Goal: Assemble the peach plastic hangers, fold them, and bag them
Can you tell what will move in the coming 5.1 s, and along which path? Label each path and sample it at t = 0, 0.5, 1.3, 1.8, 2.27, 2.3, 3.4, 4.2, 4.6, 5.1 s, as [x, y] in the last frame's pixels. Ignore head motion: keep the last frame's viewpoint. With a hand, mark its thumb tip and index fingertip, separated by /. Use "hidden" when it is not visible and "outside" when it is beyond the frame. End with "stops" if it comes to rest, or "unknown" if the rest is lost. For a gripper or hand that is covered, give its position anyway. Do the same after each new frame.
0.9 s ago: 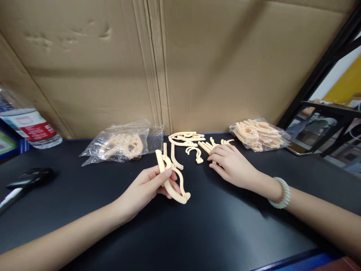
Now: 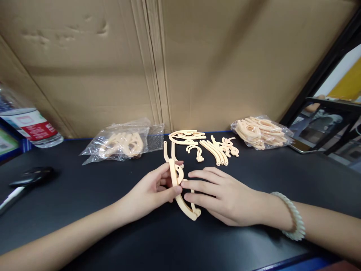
peach plastic hanger body: [177, 193] [174, 189] [170, 171] [176, 180] [180, 191] [180, 191] [157, 193] [163, 189] [175, 187] [174, 191]
peach hanger end clip piece: [180, 175] [177, 166] [208, 173] [214, 192] [216, 201] [216, 201] [221, 146] [232, 143] [227, 145] [227, 145]
peach hanger hook: [192, 195] [204, 189] [179, 206] [173, 213] [170, 211] [170, 211] [164, 190] [181, 186] [190, 178] [196, 177]
left hand: [185, 187]/[184, 165] [182, 176]/[184, 167] [174, 173]/[176, 160] [177, 182]/[184, 178] [177, 190]/[181, 191] [176, 190]/[181, 191] [174, 166]/[172, 177] [173, 164]/[167, 167] [179, 171]/[170, 172] [173, 171]/[170, 155]
right hand: [204, 203]/[186, 199] [205, 193]/[191, 181] [206, 169]/[199, 158] [200, 178]/[193, 185] [196, 192]/[199, 204] [196, 192]/[199, 204] [226, 148]/[219, 148] [230, 150]/[222, 154] [208, 182]/[193, 176] [200, 204]/[197, 196]

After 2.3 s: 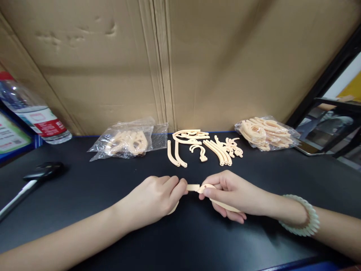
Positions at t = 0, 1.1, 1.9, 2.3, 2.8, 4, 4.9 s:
peach plastic hanger body: [183, 189] [161, 190] [167, 187] [179, 185] [178, 189] [173, 194] [166, 152]
peach hanger end clip piece: [220, 199] [226, 145] [236, 143] [232, 144] stops
peach hanger hook: [174, 208] [168, 187] [185, 184] [194, 176] [199, 176] [214, 199] [215, 182]
left hand: [180, 187]/[184, 189] [178, 164]/[176, 175] [177, 162]/[172, 165] [183, 169]/[174, 170] [177, 169]/[175, 153] [194, 206]/[187, 212] [167, 175]/[176, 164]
right hand: [199, 191]/[202, 203] [230, 148]/[224, 148] [234, 150]/[226, 154] [212, 181]/[197, 175] [203, 202]/[201, 194] [196, 221]/[204, 207] [201, 187]/[204, 190]

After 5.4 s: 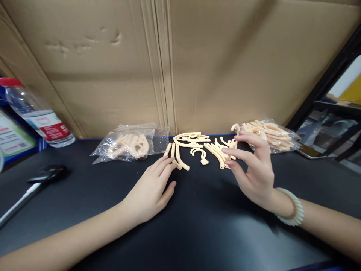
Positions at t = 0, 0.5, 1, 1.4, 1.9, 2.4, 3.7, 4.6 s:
peach plastic hanger body: [166, 154] [167, 153] [173, 154] stops
peach hanger hook: [235, 139] [199, 152] [191, 153] stops
peach plastic folding hanger: [188, 140] [188, 140] [188, 140] [188, 140] [188, 140] [188, 140] [188, 140] [201, 145]
left hand: [174, 181]/[180, 168] [182, 193]/[187, 169] [179, 188]/[190, 177] [180, 191]/[190, 174] [179, 189]/[189, 173] [178, 189]/[188, 173] [178, 192]/[190, 191] [178, 192]/[189, 191]
right hand: [227, 157]/[221, 152] [211, 171]/[199, 162] [217, 159]/[207, 155] [217, 165]/[207, 168] [230, 150]/[221, 147] [234, 158]/[221, 147] [214, 142]/[211, 139] [210, 147]/[204, 142]

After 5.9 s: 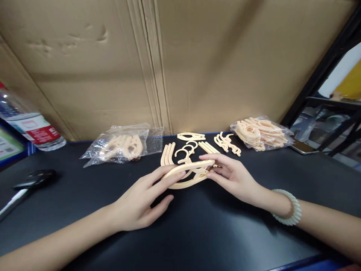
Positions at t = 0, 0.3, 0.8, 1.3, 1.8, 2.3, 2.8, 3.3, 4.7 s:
peach plastic folding hanger: [189, 175] [177, 161] [184, 183] [181, 191] [183, 199] [178, 208] [175, 215] [162, 204] [167, 183]
peach hanger end clip piece: hidden [194, 172] [225, 160] [227, 207] [228, 214] [233, 237] [220, 244] [260, 124] [216, 142]
left hand: [168, 193]/[188, 175] [165, 188]/[177, 161] [168, 194]/[181, 182] [181, 195]/[189, 185] [182, 196]/[184, 200] [185, 202]/[175, 210] [184, 204]/[174, 216] [178, 182]/[171, 199] [169, 165]/[174, 160]
right hand: [208, 174]/[200, 159] [208, 170]/[202, 167] [208, 167]/[215, 166] [204, 187]/[198, 196] [205, 193]/[201, 203] [201, 208]/[206, 215] [206, 250]/[212, 241] [246, 137]/[240, 133] [210, 179]/[192, 170]

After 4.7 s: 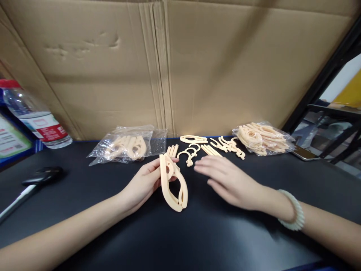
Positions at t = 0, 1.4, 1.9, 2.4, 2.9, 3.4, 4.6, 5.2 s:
peach plastic folding hanger: [171, 183] [178, 187] [176, 192] [174, 190] [174, 190] [175, 188] [178, 189] [177, 180]
peach curved hanger arm: [183, 184] [219, 181] [228, 175] [239, 131] [223, 156] stops
peach hanger hook: [180, 186] [193, 182] [188, 189] [186, 187] [186, 187] [187, 185] [204, 209] [188, 222]
left hand: [174, 165]/[178, 161] [184, 180]/[184, 175] [184, 176]/[182, 184] [181, 174]/[181, 181] [182, 175]/[180, 182] [180, 173]/[182, 179] [185, 180]/[190, 176] [178, 181]/[186, 168]
right hand: [213, 181]/[196, 171] [206, 198]/[210, 202] [206, 200]/[210, 208] [234, 148]/[229, 149] [234, 164]/[221, 164] [222, 169]/[209, 163] [207, 197]/[190, 171] [211, 170]/[203, 165]

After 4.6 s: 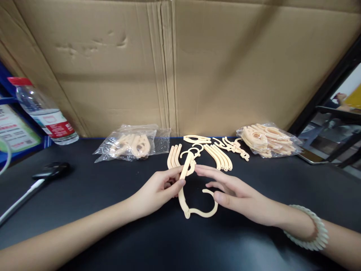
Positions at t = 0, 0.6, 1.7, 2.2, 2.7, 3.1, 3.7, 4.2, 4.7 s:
peach plastic folding hanger: [182, 188] [182, 179] [189, 201] [161, 200] [160, 198] [170, 193] [182, 192] [183, 194] [180, 195]
peach hanger hook: [208, 209] [191, 221] hidden hidden [158, 197] [188, 193] [205, 178] [222, 183] [219, 192]
left hand: [189, 180]/[194, 175] [182, 180]/[190, 167] [186, 202]/[191, 196] [183, 174]/[183, 187] [182, 167]/[182, 178] [182, 166]/[175, 171] [185, 175]/[179, 173] [196, 208]/[200, 201] [191, 208]/[193, 215]
right hand: [212, 196]/[195, 170] [215, 170]/[207, 165] [206, 204]/[219, 220] [220, 182]/[214, 183] [250, 144]/[236, 144] [227, 164]/[216, 162] [206, 210]/[201, 200] [204, 213]/[208, 201] [201, 221]/[209, 210]

